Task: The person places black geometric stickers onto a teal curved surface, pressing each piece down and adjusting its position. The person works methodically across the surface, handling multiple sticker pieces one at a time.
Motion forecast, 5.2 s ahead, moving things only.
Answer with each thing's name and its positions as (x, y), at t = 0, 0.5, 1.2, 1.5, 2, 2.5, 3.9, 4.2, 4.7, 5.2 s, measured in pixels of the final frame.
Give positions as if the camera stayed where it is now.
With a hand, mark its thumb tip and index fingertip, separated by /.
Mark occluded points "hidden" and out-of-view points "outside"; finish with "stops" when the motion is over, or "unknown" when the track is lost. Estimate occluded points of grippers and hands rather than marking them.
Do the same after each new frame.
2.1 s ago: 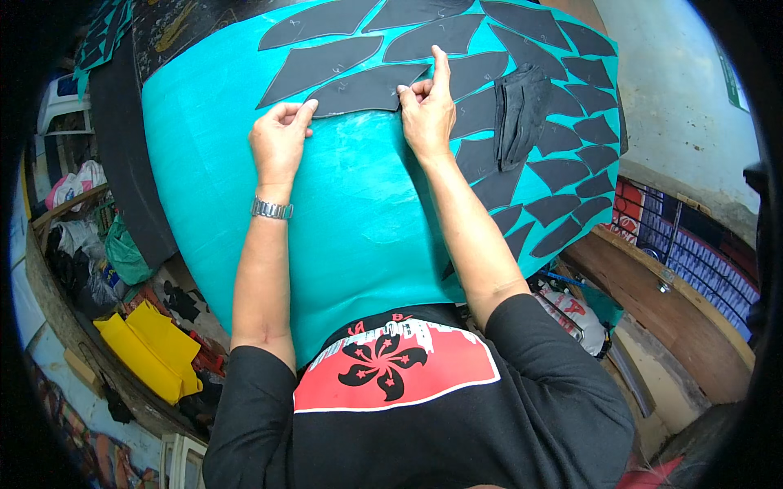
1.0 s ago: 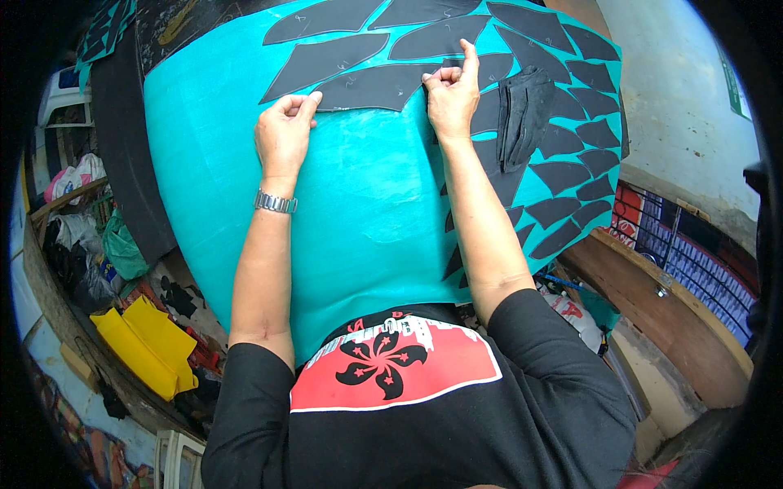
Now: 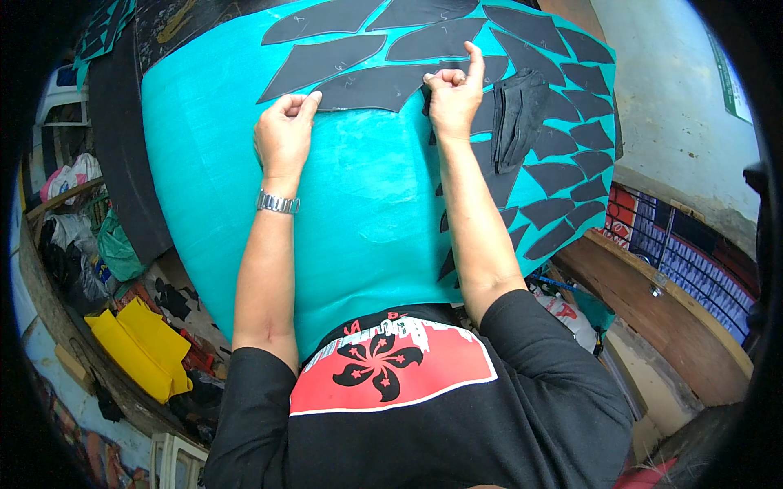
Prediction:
left hand: (318, 95)/(308, 105) (326, 96)/(314, 103) (318, 97)/(318, 100) (322, 98)/(315, 105) (324, 100)/(313, 107) (323, 98)/(315, 106) (308, 110)/(295, 105) (388, 121)/(388, 81) (501, 165)/(510, 132) (512, 151)/(525, 123)
right hand: (426, 77)/(467, 43) (429, 76)/(464, 42) (439, 70)/(478, 38) (426, 70)/(459, 37) (426, 74)/(460, 38) (373, 112)/(407, 64) (393, 113)/(419, 65) (515, 128)/(543, 113) (512, 128)/(526, 120) (533, 130)/(541, 122)

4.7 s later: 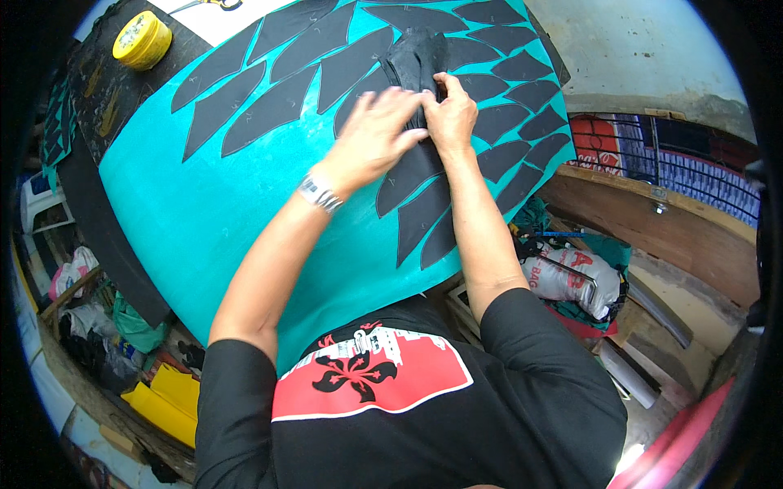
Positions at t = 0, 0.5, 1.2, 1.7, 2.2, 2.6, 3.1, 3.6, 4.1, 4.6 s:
black pointed sticker piece: hidden (424, 77) (302, 154) (278, 158) (282, 157) (284, 157) (284, 160) (278, 163) (316, 152) (316, 152)
black pointed sticker piece: hidden hidden hidden hidden hidden hidden hidden hidden (424, 75) (513, 93)
left hand: (414, 130)/(411, 95) (428, 114)/(430, 80) (300, 155)/(297, 140) (256, 171)/(256, 169) (254, 173)/(258, 177) (256, 172)/(259, 176) (254, 192)/(248, 204) (240, 200)/(218, 197) (427, 140)/(424, 112) (446, 153)/(435, 105)
right hand: (426, 91)/(438, 78) (449, 85)/(453, 73) (344, 124)/(332, 112) (327, 127)/(330, 93) (325, 124)/(329, 89) (331, 123)/(346, 75) (265, 216)/(259, 156) (294, 185)/(289, 129) (434, 94)/(448, 76) (522, 94)/(527, 80)

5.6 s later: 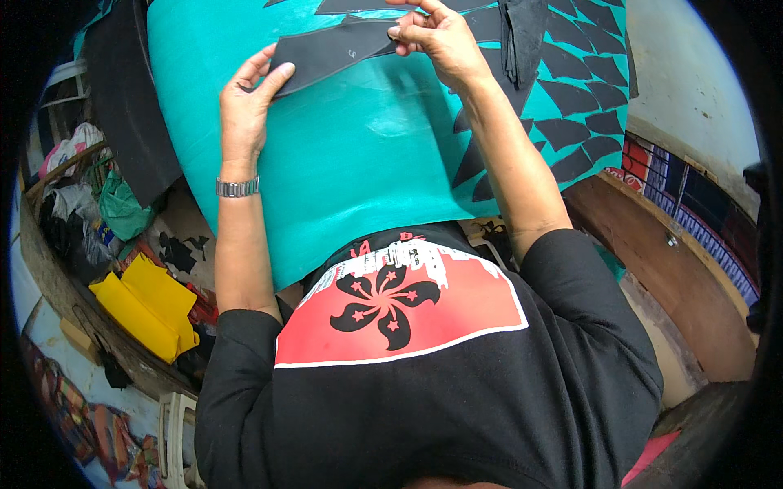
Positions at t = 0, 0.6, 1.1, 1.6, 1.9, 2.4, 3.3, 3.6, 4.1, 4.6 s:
black pointed sticker piece: (333, 51) (348, 86) (307, 92) (284, 79) (281, 87) (321, 80) (322, 61) (451, 6) (435, 30) (427, 34)
stack of black sticker pieces: (522, 34) (522, 34) (522, 34) (522, 34) (522, 34) (522, 34) (541, 29) (567, 43) outside outside
left hand: (289, 65)/(280, 48) (313, 107)/(311, 87) (284, 106)/(286, 92) (265, 101)/(266, 87) (250, 110)/(251, 95) (274, 99)/(277, 85) (303, 49)/(311, 36) outside (384, 18)/outside (418, 3)/outside
right hand: (391, 33)/(386, 4) (425, 95)/(438, 59) (428, 110)/(439, 72) (442, 110)/(447, 73) (445, 108)/(450, 71) (456, 104)/(465, 65) (526, 55)/(557, 35) (556, 59)/(577, 47) (505, 2)/outside outside

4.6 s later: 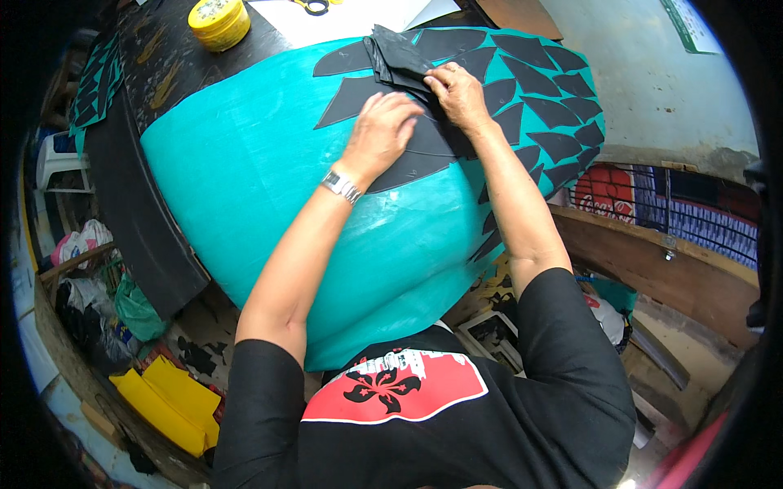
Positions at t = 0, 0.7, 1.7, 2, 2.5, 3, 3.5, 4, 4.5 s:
black pointed sticker piece: hidden (347, 67) (273, 75) (274, 75) (271, 73) (268, 76) (276, 74) (270, 77) (270, 77)
left hand: (413, 122)/(419, 107) (320, 68)/(328, 56) (253, 86)/(243, 80) (251, 86)/(241, 80) (254, 84)/(242, 79) (245, 87)/(219, 80) (223, 102)/(229, 89) (267, 113)/(238, 92) (431, 111)/(426, 87)
right hand: (424, 81)/(426, 72) (373, 72)/(358, 49) (320, 54)/(320, 30) (325, 53)/(323, 31) (311, 92)/(315, 56) (271, 122)/(279, 70) (240, 144)/(240, 91) (309, 91)/(318, 50) (436, 65)/(439, 63)

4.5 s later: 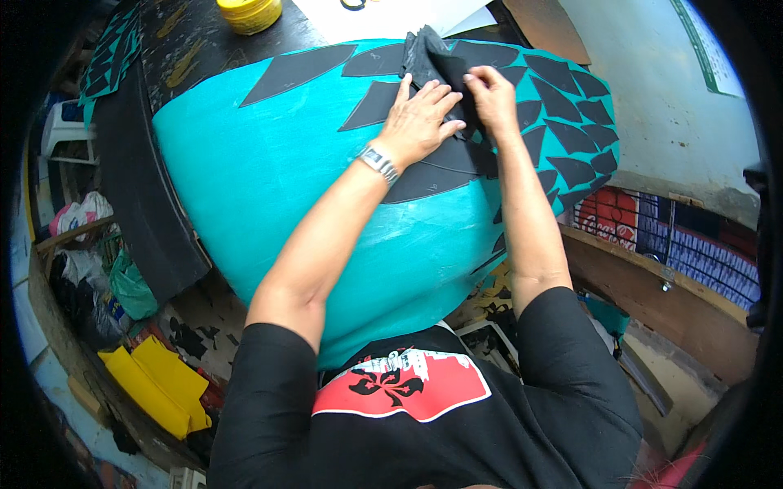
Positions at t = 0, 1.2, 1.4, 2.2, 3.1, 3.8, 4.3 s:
black pointed sticker piece: (461, 156) (461, 156) (461, 156) (461, 156) (461, 156) (461, 156) (436, 162)
black curved sticker piece: (450, 66) (317, 110) (312, 107) (306, 108) (295, 107) (305, 106) (305, 106)
left hand: (457, 124)/(455, 99) (306, 114)/(301, 99) (280, 111)/(270, 98) (261, 111)/(232, 98) (262, 110)/(242, 91) (279, 105)/(266, 82) (440, 173)/(431, 134)
right hand: (466, 77)/(469, 75) (349, 87)/(363, 50) (357, 87)/(368, 51) (359, 82)/(371, 52) (312, 133)/(314, 89) (431, 141)/(436, 107) (449, 170)/(457, 142)

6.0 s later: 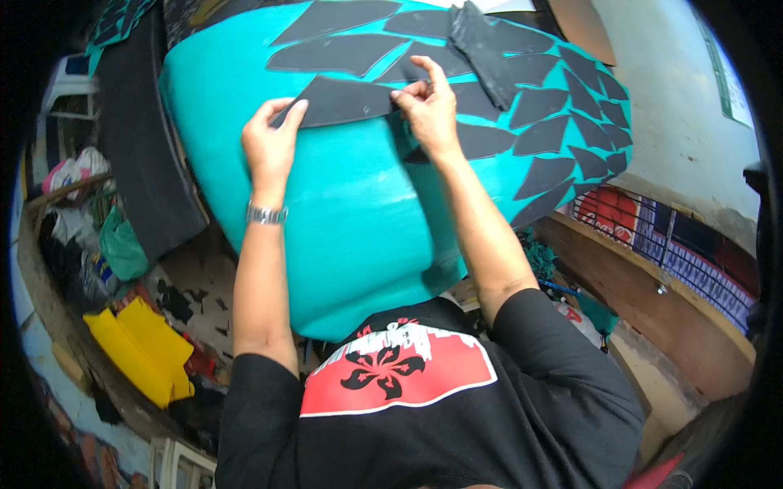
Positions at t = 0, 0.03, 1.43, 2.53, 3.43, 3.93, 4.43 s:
black pointed sticker piece: (340, 101) (342, 100) (447, 136) stops
black pointed sticker piece: hidden hidden (575, 51) (357, 98) (356, 94) (357, 97) (366, 98)
left hand: (304, 104)/(293, 104) (306, 103)/(296, 103) (491, 85)/(488, 67) (326, 98)/(317, 94) (323, 95)/(311, 90) (321, 95)/(312, 91) (331, 108)/(321, 106)
right hand: (394, 95)/(414, 60) (398, 94)/(419, 58) (582, 58)/(582, 56) (413, 88)/(428, 62) (412, 90)/(425, 63) (414, 89)/(429, 60) (423, 84)/(435, 51)

